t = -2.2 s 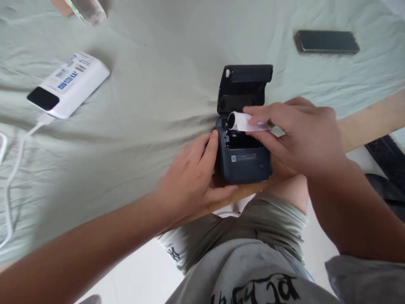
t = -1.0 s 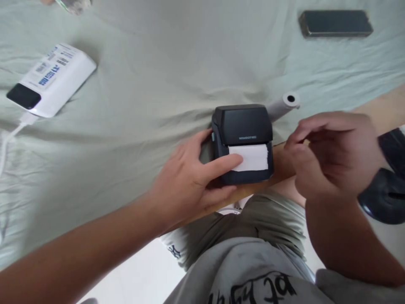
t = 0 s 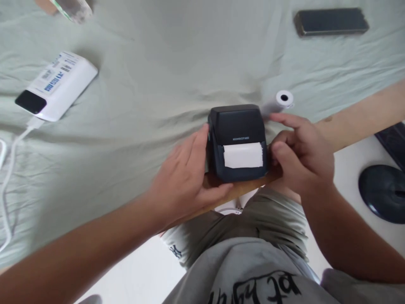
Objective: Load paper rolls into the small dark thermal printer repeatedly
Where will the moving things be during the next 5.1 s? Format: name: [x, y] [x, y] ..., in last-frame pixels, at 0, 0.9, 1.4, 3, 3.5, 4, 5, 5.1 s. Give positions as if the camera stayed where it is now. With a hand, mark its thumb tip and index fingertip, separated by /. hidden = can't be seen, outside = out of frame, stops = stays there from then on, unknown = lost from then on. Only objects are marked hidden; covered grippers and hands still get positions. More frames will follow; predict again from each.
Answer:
thin paper roll with wide black core: [243, 155] [243, 155] [243, 155] hidden [320, 90] [323, 91] [329, 94] [329, 94]
left hand: [228, 180]/[220, 128] [224, 178]/[220, 128] [219, 177]/[216, 131] [225, 178]/[217, 132] stops
right hand: [262, 145]/[254, 123] [253, 149]/[247, 110] [253, 151]/[259, 142] unknown

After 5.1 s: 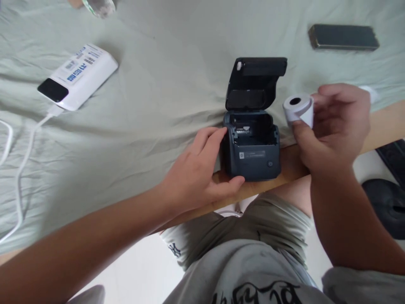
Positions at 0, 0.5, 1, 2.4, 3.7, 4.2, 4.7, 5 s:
thicker white paper roll with narrow core: [299, 112] [257, 120] [253, 140] [261, 155] stops
left hand: [236, 176]/[233, 134] [237, 178]/[233, 133] [235, 175]/[247, 148] [237, 178]/[243, 137] [222, 185]/[197, 183] outside [239, 186]/[213, 152] [248, 179]/[220, 133]
right hand: [287, 125]/[305, 96] [261, 122]/[257, 128] [264, 150]/[260, 154] [286, 121]/[288, 138] [300, 133]/[307, 152] unknown

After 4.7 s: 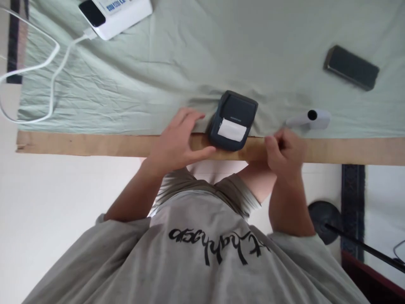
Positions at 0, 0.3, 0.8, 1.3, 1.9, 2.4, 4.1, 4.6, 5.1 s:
thicker white paper roll with narrow core: [232, 131] [232, 131] [232, 131] [232, 131] [233, 120] [240, 112] [260, 109] stops
left hand: [210, 148]/[203, 121] [220, 152]/[214, 110] [221, 155]/[213, 112] [220, 152]/[216, 109] [218, 150]/[214, 105] [223, 144]/[217, 105] [215, 148]/[218, 126] [217, 154]/[223, 123] [226, 151]/[222, 129]
right hand: [262, 136]/[267, 126] [250, 117]/[249, 130] [247, 121]/[244, 127] [236, 122]/[246, 125] [238, 108]/[243, 108] [246, 108]/[243, 95] [293, 120]/[310, 96] unknown

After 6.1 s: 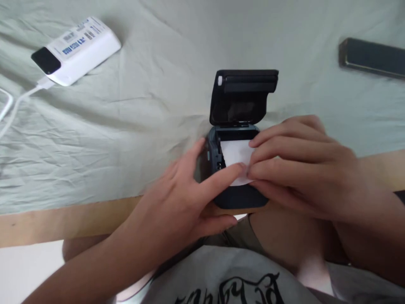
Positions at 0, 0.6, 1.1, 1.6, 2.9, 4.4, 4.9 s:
small dark thermal printer: [237, 165] [238, 160] [240, 165] [239, 165] [230, 162] stops
thin paper roll with wide black core: [238, 159] [242, 175] [245, 184] [245, 184] [245, 184] hidden [349, 112]
left hand: [233, 209]/[239, 164] [223, 208]/[239, 183] [225, 212]/[235, 159] [236, 211]/[218, 145] [220, 201]/[206, 142] [233, 206]/[202, 133] [228, 197]/[206, 131]

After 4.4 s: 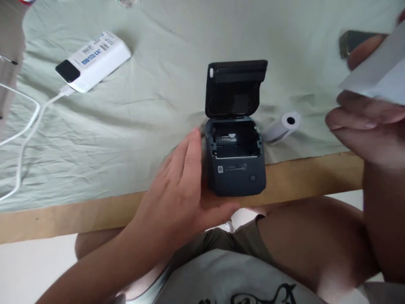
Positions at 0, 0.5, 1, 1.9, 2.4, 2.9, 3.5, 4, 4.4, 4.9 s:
small dark thermal printer: [235, 152] [234, 151] [236, 153] [237, 153] [235, 153] [236, 154] [237, 154] [236, 152] [240, 162] [247, 141]
thin paper roll with wide black core: hidden [354, 98] [341, 103] stops
thicker white paper roll with narrow core: [283, 127] [283, 127] [283, 127] [238, 126] [238, 155] [239, 172] [252, 155] stops
left hand: [240, 197]/[208, 122] [235, 188]/[211, 123] [241, 192]/[211, 125] [242, 199]/[216, 130] [231, 195]/[236, 166] [226, 190]/[231, 175] [241, 203]/[221, 138] [229, 197]/[214, 138] [238, 208]/[223, 147] [242, 184]/[226, 127]

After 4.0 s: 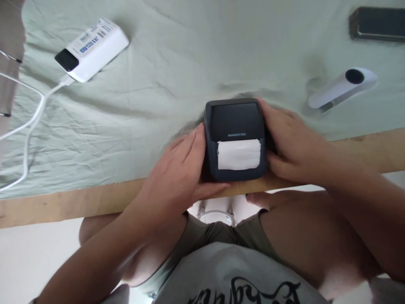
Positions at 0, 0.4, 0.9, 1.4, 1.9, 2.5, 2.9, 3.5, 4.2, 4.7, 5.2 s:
small dark thermal printer: [235, 139] [238, 148] [246, 128] [245, 127] [245, 126] [244, 124] [246, 127] stops
thin paper roll with wide black core: [339, 88] [339, 88] [339, 88] [339, 88] [339, 88] [339, 88] [339, 88] [339, 88] [339, 88] [338, 85] [325, 71]
thicker white paper roll with narrow core: [239, 155] [239, 155] [239, 155] [239, 155] [239, 155] [242, 119] [243, 124] [379, 24] [302, 106] [287, 106] [287, 106]
left hand: [227, 184]/[212, 125] [236, 193]/[221, 133] [241, 171]/[224, 114] [236, 167]/[222, 119] [234, 167]/[214, 111] [232, 166]/[222, 120] [230, 166]/[221, 124] [230, 170]/[228, 115] [232, 169]/[235, 121] stops
right hand: [263, 145]/[243, 99] [257, 168]/[254, 106] [270, 137]/[248, 92] [270, 142]/[259, 80] [271, 119]/[269, 76] [254, 104]/[252, 99] [248, 117]/[244, 109] outside/[314, 29] [276, 121]/[283, 100] [304, 95]/[322, 66] [296, 93]/[300, 48]

